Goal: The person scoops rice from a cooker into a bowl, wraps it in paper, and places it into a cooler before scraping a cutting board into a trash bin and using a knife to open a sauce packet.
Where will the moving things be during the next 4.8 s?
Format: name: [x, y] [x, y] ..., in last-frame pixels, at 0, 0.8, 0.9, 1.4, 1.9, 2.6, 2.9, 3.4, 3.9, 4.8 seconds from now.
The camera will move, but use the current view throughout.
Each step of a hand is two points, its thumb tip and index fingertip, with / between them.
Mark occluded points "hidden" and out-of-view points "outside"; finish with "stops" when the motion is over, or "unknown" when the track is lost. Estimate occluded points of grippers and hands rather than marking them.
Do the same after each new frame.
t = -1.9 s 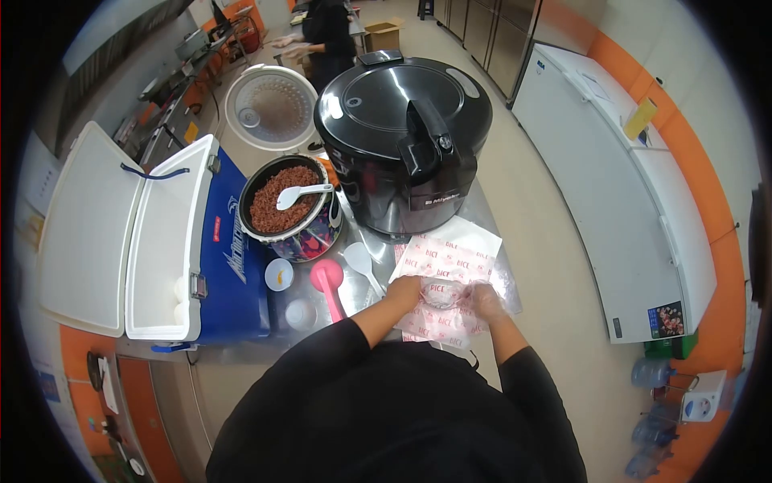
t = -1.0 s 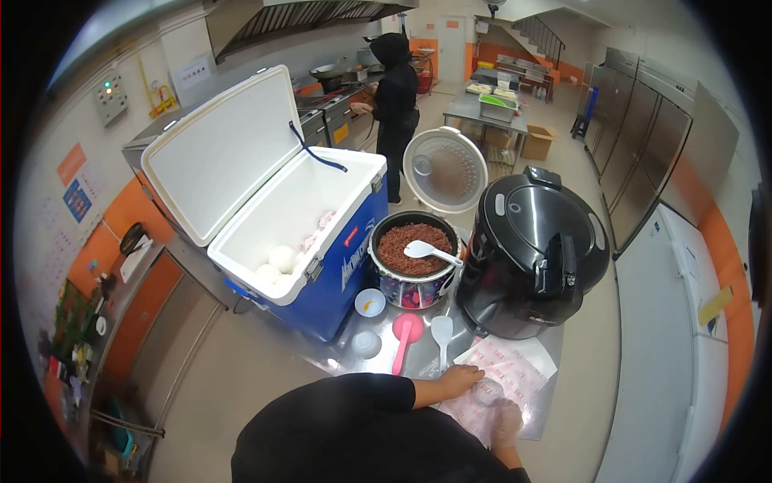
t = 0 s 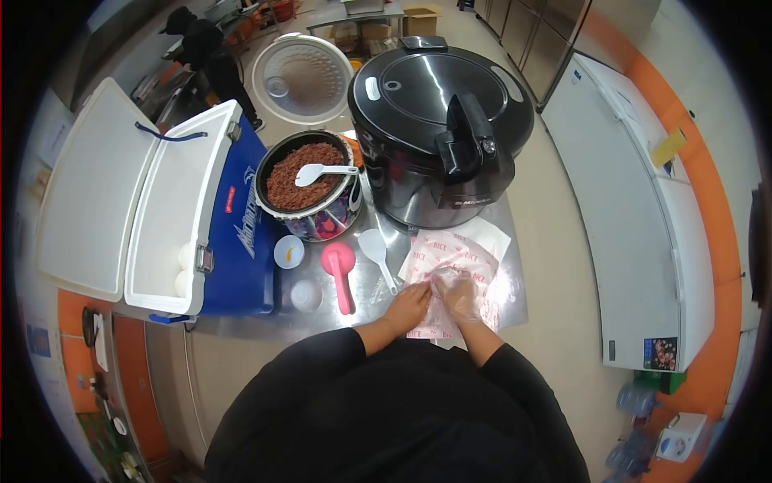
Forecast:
rice ball wrapped in pink-printed paper: [444, 280] [437, 271] [426, 269] [298, 274] [172, 192] hidden hidden hidden hidden hidden
rice ball wrapped in pink-printed paper: hidden hidden hidden [212, 225] [212, 225] [212, 226] [212, 226] [211, 227] [211, 185] [212, 186]
rice ball wrapped in pink-printed paper: hidden hidden hidden hidden [224, 239] [224, 239] [224, 239] [224, 239] [224, 239] [242, 198]
left hand: [424, 300]/[430, 285] [427, 290]/[422, 265] [407, 278]/[410, 259] [299, 301]/[268, 269] [124, 287]/[116, 270] [141, 284]/[139, 260] stops
right hand: [438, 275]/[457, 266] [446, 252]/[434, 252] [435, 252]/[424, 246] [301, 249]/[303, 242] [152, 188]/[168, 181] [220, 188]/[229, 177] [237, 196]/[240, 183] [213, 234]/[210, 212] [211, 193]/[211, 177] [241, 202]/[248, 207]

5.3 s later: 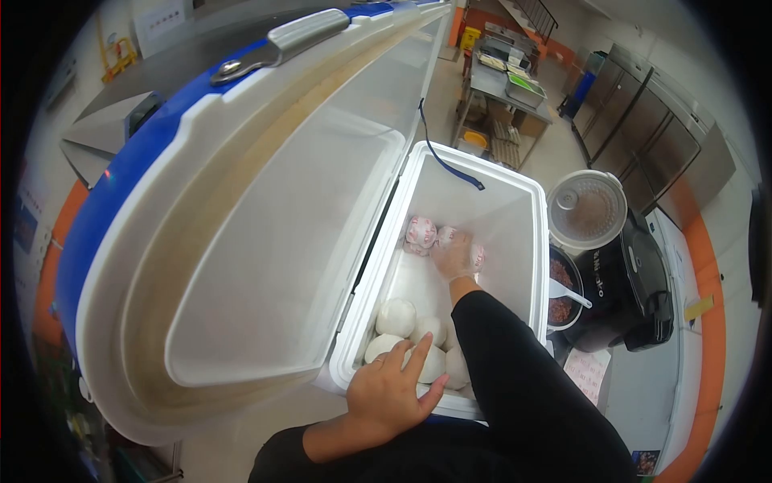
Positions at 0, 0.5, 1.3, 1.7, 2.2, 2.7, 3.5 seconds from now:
blue and white cooler lid: [253, 223] [253, 223] [342, 149] [307, 140] [300, 154] [321, 198] [538, 224]
white rice paddle: [566, 292] [566, 292] [566, 292] [566, 292] [561, 292] [547, 281] [574, 331]
left hand: [442, 375]/[428, 334] [441, 373]/[430, 340] [446, 398]/[440, 378] [335, 400]/[40, 265] [72, 154]/[102, 93] [96, 210]/[136, 78] [585, 404]/[610, 364]
right hand: [437, 240]/[448, 229] [458, 238]/[446, 226] [615, 393]/[609, 385] [629, 403]/[623, 398] [599, 333]/[600, 319] [564, 289]/[566, 279] [586, 343]/[589, 335]

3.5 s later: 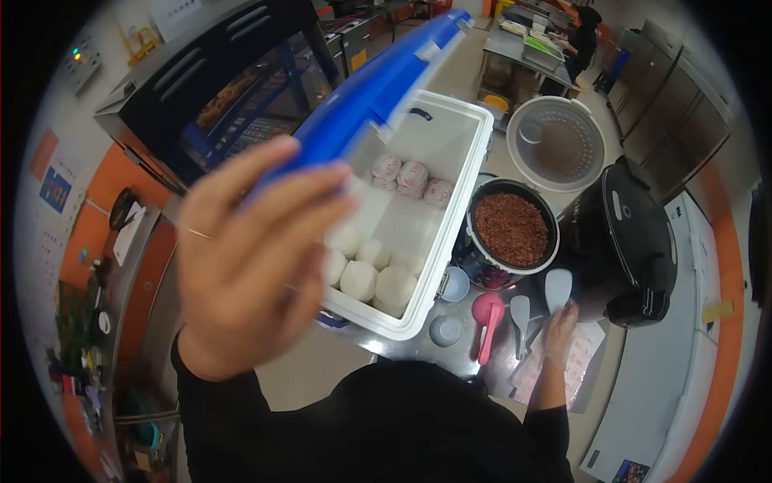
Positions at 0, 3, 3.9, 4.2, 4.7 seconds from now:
blue and white cooler lid: [362, 103] [332, 231] stops

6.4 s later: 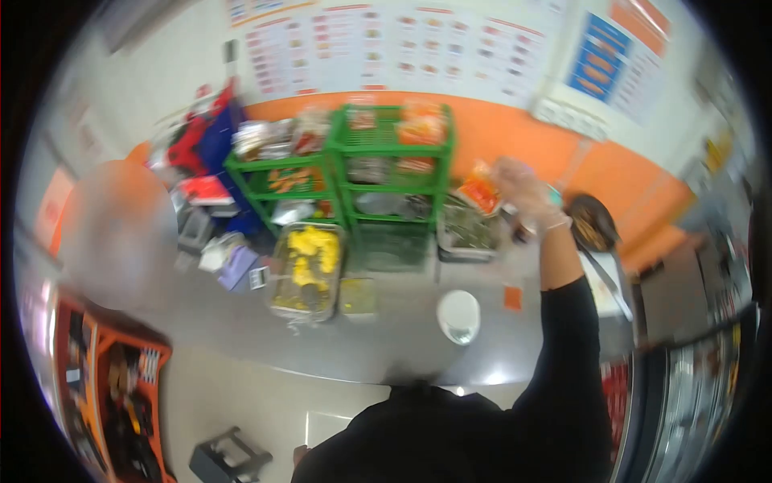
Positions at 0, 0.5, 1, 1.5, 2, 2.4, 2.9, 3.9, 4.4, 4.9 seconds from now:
orange sauce packet: [480, 191] [583, 356] [587, 313] [544, 335] [541, 341] stops
white-handled kitchen knife: [606, 281] [606, 281] [606, 281] [602, 276] [617, 286] [639, 334] [640, 346] [640, 355] [630, 387] hidden
white cutting board: [603, 285] [603, 285] [603, 285] [603, 285] [603, 285] [603, 285] [603, 285] [590, 285] [595, 293] [601, 333]
left hand: [317, 443]/[318, 446] [341, 436]/[335, 438] [582, 335]/[579, 307] [540, 326]/[534, 326] [524, 278]/[520, 271] [589, 282]/[585, 280] [561, 233]/[561, 228] [559, 277]/[547, 278] [572, 297]/[564, 298] [581, 345]/[584, 332]
right hand: [497, 175]/[500, 178] [590, 344]/[590, 350] [591, 310]/[587, 314] [616, 299]/[616, 291] [630, 316]/[631, 306] [637, 342]/[640, 330] [638, 357]/[642, 346] [638, 364]/[641, 353] [617, 407]/[626, 397] outside

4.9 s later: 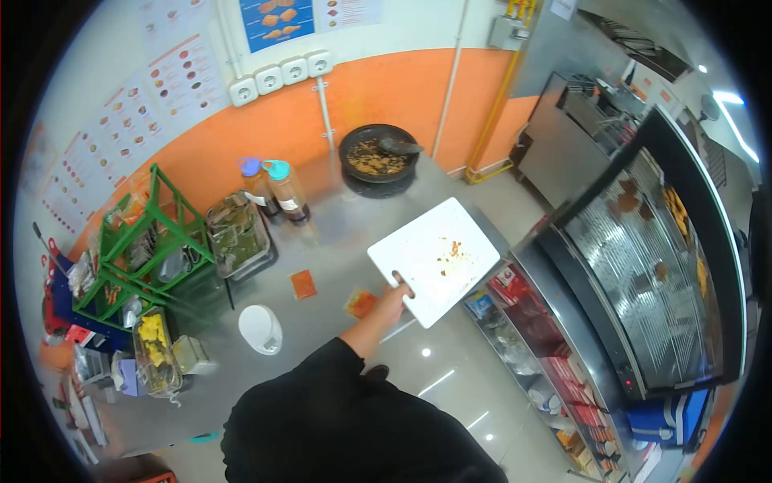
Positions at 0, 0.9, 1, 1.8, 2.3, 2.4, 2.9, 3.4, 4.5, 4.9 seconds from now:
white cutting board: [434, 261] outside outside outside hidden hidden hidden hidden hidden hidden
left hand: [410, 288]/[410, 272] outside outside outside unknown
right hand: [488, 460]/[499, 457] outside outside outside unknown

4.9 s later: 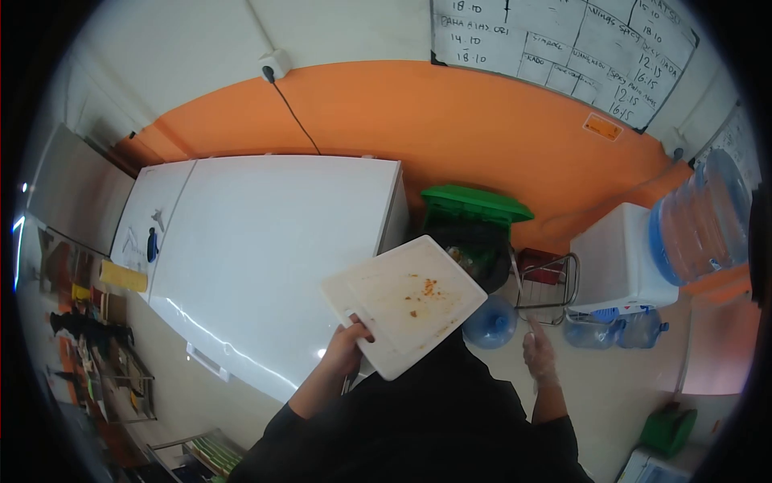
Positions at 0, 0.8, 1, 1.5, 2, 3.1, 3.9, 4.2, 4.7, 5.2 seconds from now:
white-handled kitchen knife: [525, 308] [451, 282] [438, 277] [454, 286] [485, 279] [482, 249] [533, 325] [504, 260] [525, 310] [514, 283]
white cutting board: [404, 305] [434, 275] [433, 273] [430, 271] [428, 269] [428, 268] [435, 265] [442, 275] [428, 264] [417, 265]
left hand: [368, 329]/[375, 314] [433, 279]/[431, 273] [434, 278]/[431, 273] [427, 278]/[427, 273] [422, 275]/[421, 269] [421, 272]/[420, 266] [419, 278]/[418, 270] [426, 285]/[425, 277] [414, 283]/[414, 273] [408, 282]/[408, 271]
right hand: [529, 332]/[534, 314] [487, 309]/[482, 294] [479, 303]/[474, 290] [493, 308]/[487, 299] [506, 300]/[502, 290] [506, 288]/[505, 280] [561, 332]/[561, 336] [528, 302]/[527, 284] [544, 341]/[543, 323] [538, 317]/[535, 301]

